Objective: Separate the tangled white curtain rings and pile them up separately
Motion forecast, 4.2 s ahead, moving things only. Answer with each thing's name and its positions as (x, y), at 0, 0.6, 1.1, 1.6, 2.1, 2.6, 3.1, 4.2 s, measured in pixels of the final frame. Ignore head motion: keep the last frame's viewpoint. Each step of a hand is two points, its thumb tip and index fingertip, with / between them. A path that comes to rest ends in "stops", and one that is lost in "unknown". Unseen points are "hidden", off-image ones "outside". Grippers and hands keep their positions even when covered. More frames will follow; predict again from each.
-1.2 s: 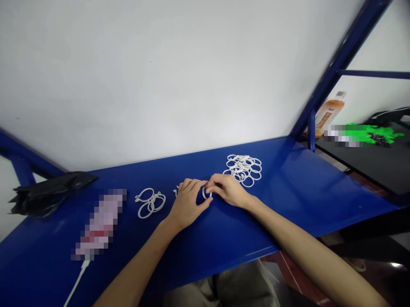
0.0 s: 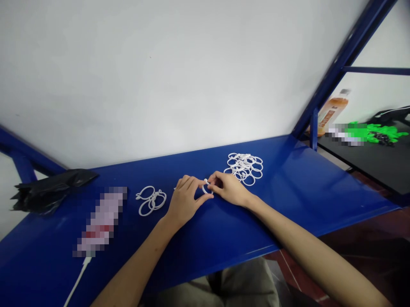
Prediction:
white curtain ring: (207, 188) (240, 160) hidden hidden hidden hidden hidden hidden
white curtain ring: hidden hidden (207, 194) (204, 191) (203, 189) (205, 185) (207, 196) (241, 162)
left hand: (211, 194)/(205, 187) (196, 187)/(192, 185) (210, 196)/(217, 183) (207, 192)/(206, 184) (206, 193)/(205, 180) (208, 188)/(205, 177) (203, 182)/(202, 189) (164, 190)/(164, 192)
right hand: (210, 186)/(209, 185) (240, 157)/(240, 158) (236, 160)/(235, 161) (236, 161)/(232, 158) (218, 174)/(215, 174) (211, 182)/(211, 184) (207, 189)/(205, 193) (241, 159)/(240, 158)

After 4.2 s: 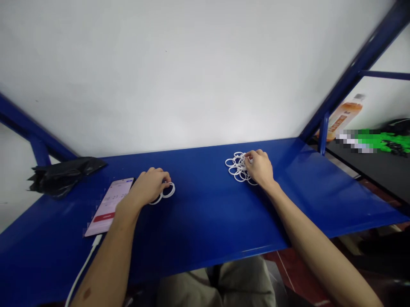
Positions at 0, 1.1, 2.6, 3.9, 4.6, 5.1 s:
white curtain ring: (168, 189) (210, 187) (249, 160) hidden hidden hidden
white curtain ring: (167, 191) (206, 192) (206, 192) (212, 188) (215, 196) (212, 186)
left hand: (169, 182)/(169, 185) (205, 186)/(206, 180) (211, 198)/(207, 186) (215, 194)/(214, 178) (210, 185)/(211, 189) (208, 182)/(206, 176)
right hand: (247, 158)/(245, 157) (213, 180)/(209, 181) (249, 156)/(246, 156) (225, 171)/(226, 173) (214, 189)/(214, 194) (217, 182)/(211, 183)

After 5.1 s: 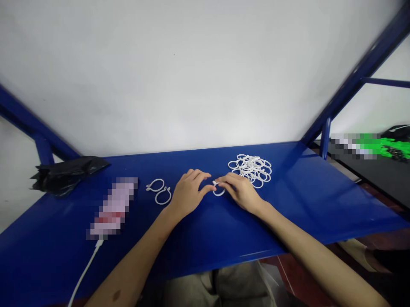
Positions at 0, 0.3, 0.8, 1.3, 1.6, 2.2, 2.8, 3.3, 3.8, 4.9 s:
white curtain ring: (218, 188) (227, 180) (217, 201) (231, 175) (245, 165) hidden hidden hidden hidden hidden
white curtain ring: (157, 185) (171, 182) (194, 176) (197, 180) (208, 186) (211, 188) (209, 189) (217, 192) (220, 196) (262, 164)
white curtain ring: (163, 197) (163, 197) (163, 197) (163, 197) (163, 197) (163, 197) (163, 197) (163, 197) (163, 197) (201, 184)
left hand: (212, 184)/(210, 178) (186, 173)/(173, 171) (209, 187)/(213, 183) (200, 181)/(194, 173) (211, 189)/(209, 176) (214, 195)/(212, 180) (214, 183)/(210, 181) (216, 184)/(211, 185) (217, 188)/(212, 190) (211, 189)/(205, 178)
right hand: (222, 184)/(216, 185) (230, 175)/(223, 174) (218, 194)/(212, 196) (234, 172)/(233, 173) (244, 163)/(243, 164) (226, 176)/(224, 177) (217, 190)/(213, 186) (218, 184)/(215, 185) (220, 190)/(217, 193) (257, 161)/(255, 161)

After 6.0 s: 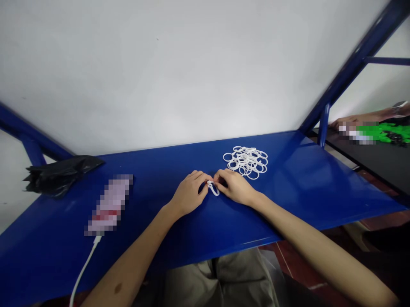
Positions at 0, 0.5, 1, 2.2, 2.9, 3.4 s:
white curtain ring: (213, 188) (215, 183) (212, 185) (240, 149) hidden hidden
right hand: (216, 183)/(215, 183) (215, 179)/(214, 178) (215, 181)/(212, 182) (241, 146)/(238, 149) (234, 167)/(235, 150) (231, 169)/(233, 149)

